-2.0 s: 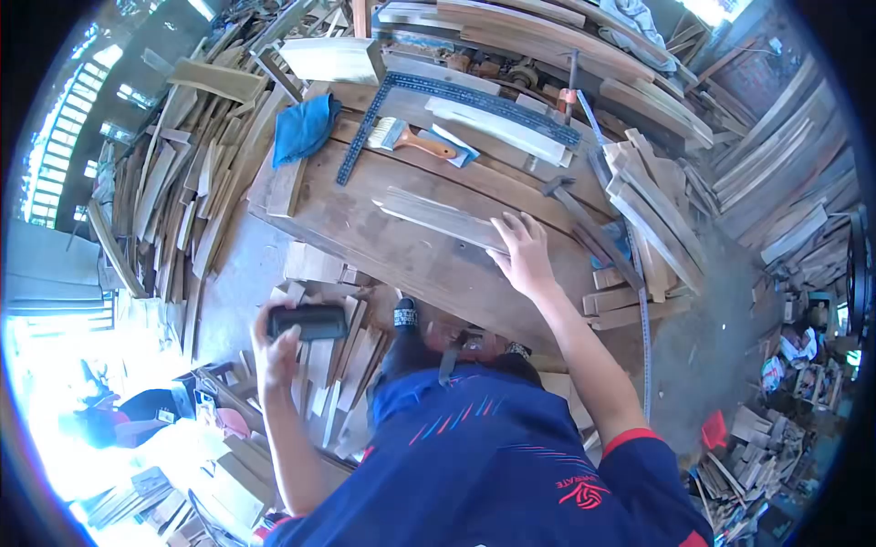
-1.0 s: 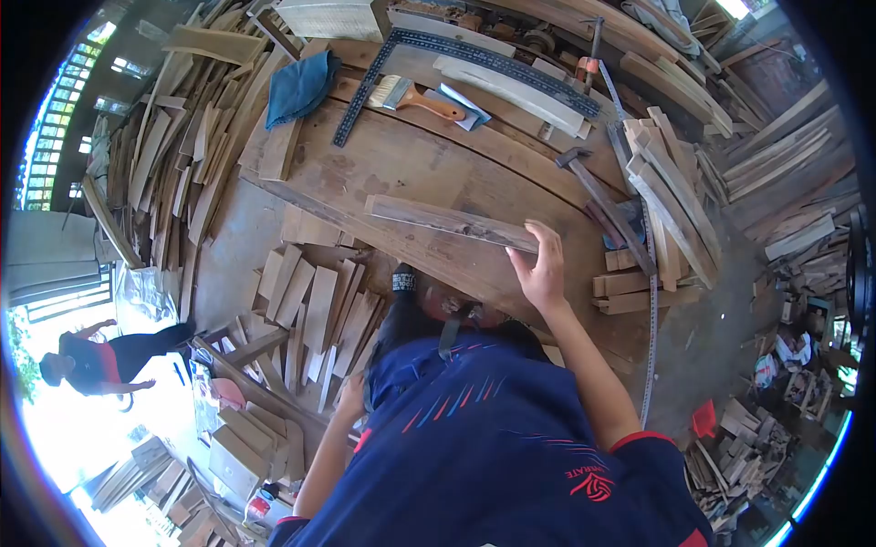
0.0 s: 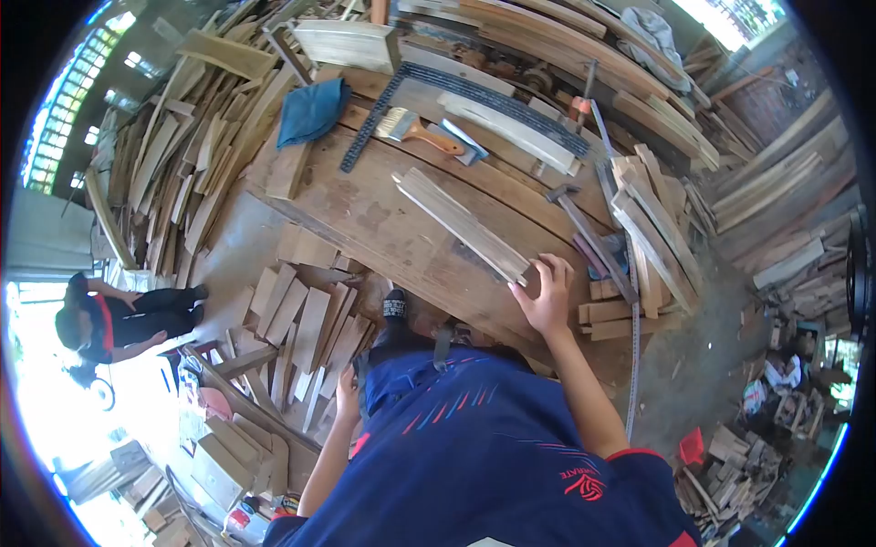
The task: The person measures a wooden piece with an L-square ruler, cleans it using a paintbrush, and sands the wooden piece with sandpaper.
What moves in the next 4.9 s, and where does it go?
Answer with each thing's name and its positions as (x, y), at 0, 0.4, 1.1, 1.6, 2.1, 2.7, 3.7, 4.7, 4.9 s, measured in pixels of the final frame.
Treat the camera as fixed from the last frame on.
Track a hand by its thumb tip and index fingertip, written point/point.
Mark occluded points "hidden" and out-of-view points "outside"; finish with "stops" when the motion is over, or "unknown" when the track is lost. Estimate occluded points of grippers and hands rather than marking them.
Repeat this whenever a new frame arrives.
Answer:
hammer: (591, 237) (591, 237) (591, 237) (591, 237) (591, 237) (584, 228) (570, 242) (571, 253) (546, 265)
left hand: (360, 377)/(360, 361) (353, 349)/(349, 343) (365, 346)/(364, 340) (365, 348)/(366, 342) (359, 343)/(360, 336) (367, 345)/(370, 343) (368, 351)/(370, 343) (367, 360)/(369, 342) (349, 347)/(352, 325)
right hand: (514, 284)/(533, 261) (514, 283)/(533, 263) (522, 280)/(532, 269) (530, 275)/(536, 266) (532, 272)/(538, 262) (588, 245)/(598, 227) (562, 248)/(577, 239) (559, 244)/(557, 264) (540, 274)/(542, 284)

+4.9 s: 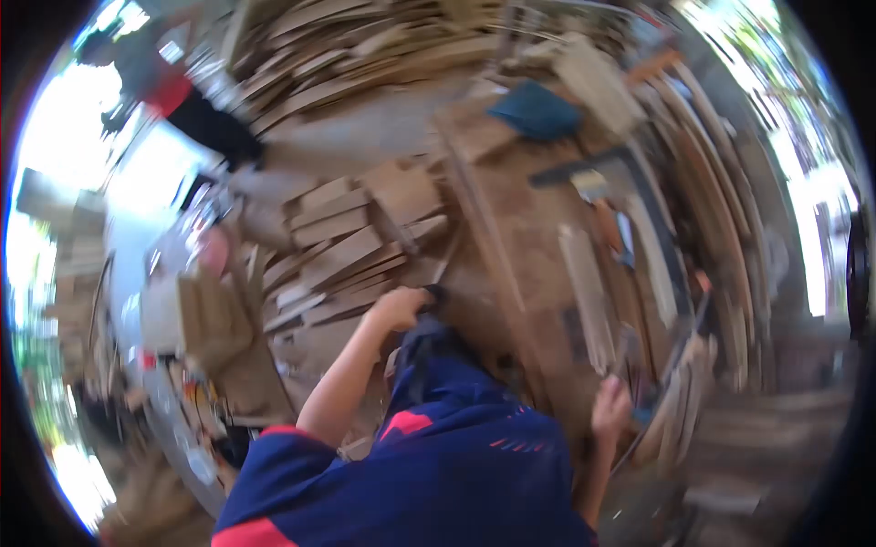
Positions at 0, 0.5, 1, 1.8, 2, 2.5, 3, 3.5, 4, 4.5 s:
wooden slat with tenon ends: (589, 298) (589, 298) (577, 331) (574, 329) (575, 330) (580, 332) (578, 331) (576, 330) (578, 330) (585, 299)
hammer: (619, 376) (589, 395) (593, 404) (596, 396) (622, 404) (629, 413) (638, 418) (593, 417) (590, 418) (609, 379)
left hand: (413, 318)/(429, 301) (584, 310)/(612, 278) (568, 342)/(573, 315) (566, 342)/(570, 314) (565, 341)/(572, 314) (566, 340)/(573, 315) (568, 341)/(575, 316) (564, 341)/(573, 313) (570, 342)/(573, 315) (579, 311)/(579, 283)
right hand: (612, 379)/(602, 386) (590, 388)/(576, 400) (588, 397)/(582, 408) (586, 390)/(580, 406) (610, 392)/(601, 408) (625, 402)/(620, 421) (632, 409)/(628, 425) (591, 404)/(585, 415) (586, 408)/(576, 421) (605, 375)/(595, 388)

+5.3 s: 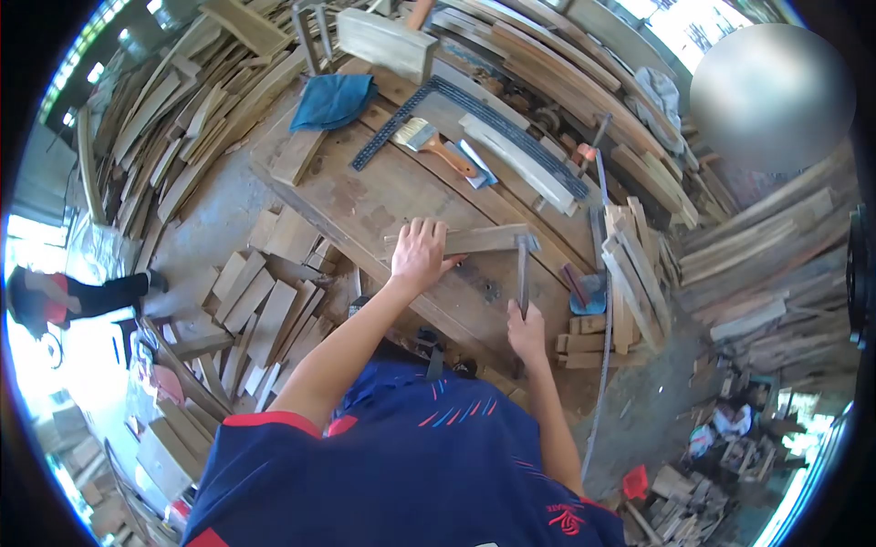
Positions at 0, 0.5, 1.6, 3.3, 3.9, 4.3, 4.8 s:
right hand: (511, 301)/(511, 313) (509, 304)/(509, 312) (530, 285)/(524, 302) (527, 287)/(512, 315) (529, 291)/(516, 321) (527, 294)/(516, 320) (517, 301)/(505, 331)

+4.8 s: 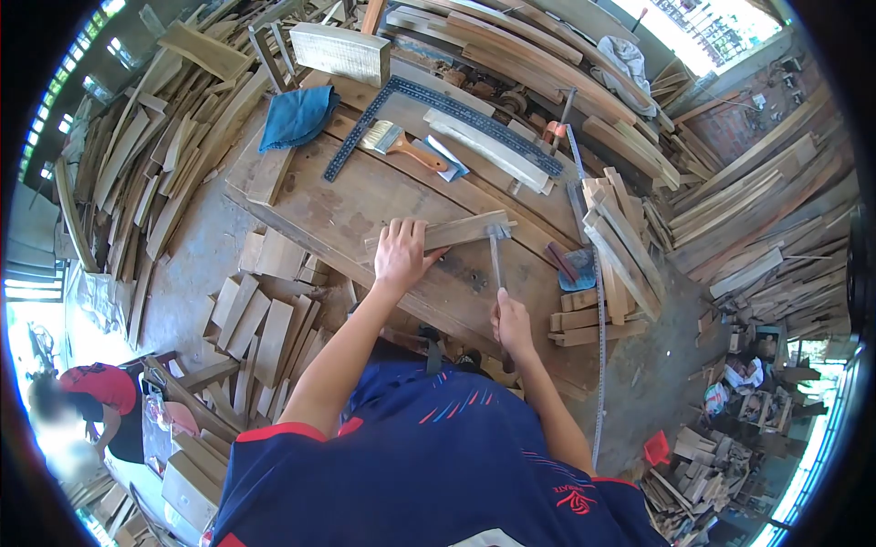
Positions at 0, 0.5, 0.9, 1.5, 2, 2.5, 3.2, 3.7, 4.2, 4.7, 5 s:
wooden slat with tenon ends: (442, 234) (442, 234) (442, 234) (448, 211) (443, 211) (442, 210) (441, 206) (441, 207) (440, 206) (450, 212) (447, 212)
hammer: (500, 284) (499, 276) (502, 270) (493, 278) (462, 266) (424, 272) (373, 229) (375, 227) (373, 205) (393, 238) (385, 241)
left hand: (442, 250)/(424, 227) (443, 249)/(423, 227) (442, 249)/(422, 226) (448, 222)/(437, 193) (460, 276)/(459, 282) (430, 277)/(427, 301) (377, 243)/(381, 270) (380, 236)/(380, 259) (373, 225)/(371, 248) (387, 260)/(388, 292) (379, 267)/(375, 294)
right hand: (504, 287)/(497, 318) (505, 280)/(493, 310) (506, 276)/(493, 302) (496, 274)/(480, 296) (461, 266)/(456, 294) (483, 228)/(493, 199) (480, 249)/(485, 223) (480, 249)/(484, 222) (478, 246)/(482, 218) (486, 248)/(490, 222) (487, 245)/(490, 220)

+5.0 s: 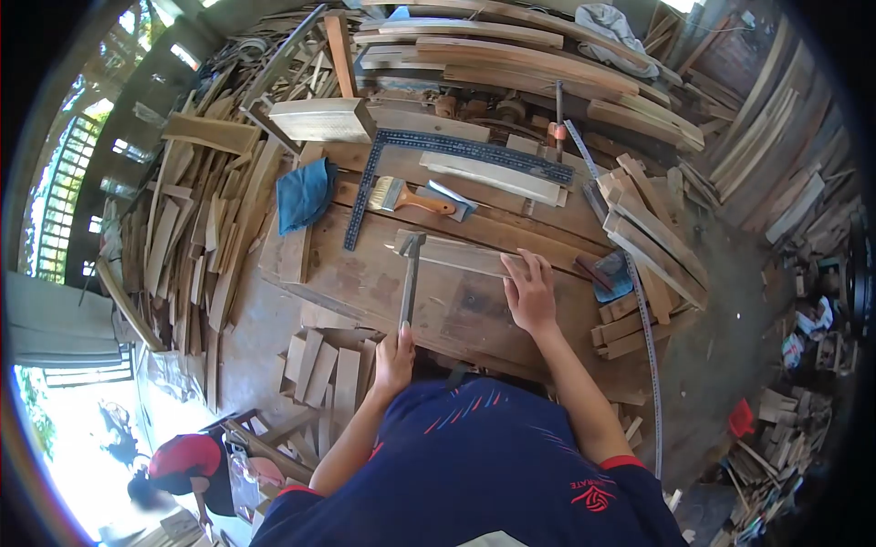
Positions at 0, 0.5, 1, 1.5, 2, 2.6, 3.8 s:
wooden slat with tenon ends: (463, 256) (458, 257) (459, 258) (459, 258) (458, 258) (454, 258) (428, 258)
hammer: (408, 301) (416, 306) (424, 302) (431, 300) (434, 303) (334, 257) (326, 247)
left hand: (408, 325)/(412, 348) (411, 324)/(416, 350) (419, 324)/(423, 346) (427, 317)/(426, 336) (427, 322)/(424, 337) (337, 274)/(328, 275) (395, 314)/(372, 297)
right hand: (508, 280)/(505, 255) (505, 281)/(511, 253) (507, 281)/(513, 252) (506, 281)/(512, 253) (504, 282)/(512, 252) (507, 279)/(518, 252) (474, 201)/(476, 194)

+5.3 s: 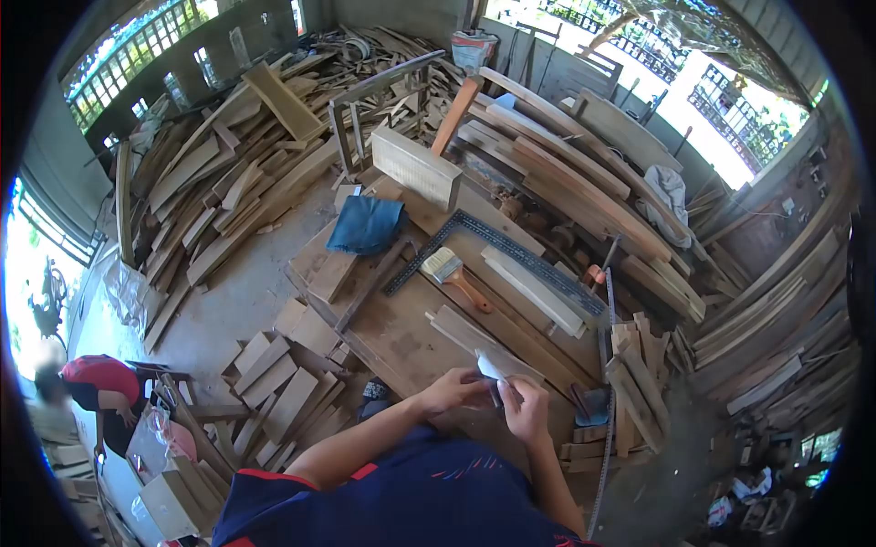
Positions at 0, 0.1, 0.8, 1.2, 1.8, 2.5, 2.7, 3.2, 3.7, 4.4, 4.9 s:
wooden slat with tenon ends: (485, 345) (485, 345) (485, 345) (485, 345) (485, 345) (485, 345) (485, 345) (485, 345) (458, 345) (483, 350) (484, 349)
folded blue-and-white sandpaper sheet: (491, 375) (491, 378) (534, 357) (525, 371) (519, 363) (510, 367) (510, 365) (503, 363) (494, 353) (487, 352) (495, 363)
left hand: (489, 383)/(495, 379) (490, 385)/(496, 384) (506, 366)/(523, 347) (496, 381)/(512, 363) (486, 374)/(511, 347) (476, 367)/(497, 345) (477, 370)/(496, 348) (485, 372)/(496, 343) (513, 379)/(518, 351) (502, 370)/(510, 347) (506, 369)/(512, 350)
right hand: (502, 383)/(505, 384) (502, 384)/(505, 385) (561, 366)/(561, 352) (550, 384)/(550, 366) (536, 372)/(548, 359) (525, 374)/(541, 361) (527, 375)/(541, 360) (524, 372)/(534, 356) (525, 374)/(534, 358) (516, 389)/(534, 367) (514, 393)/(543, 373)

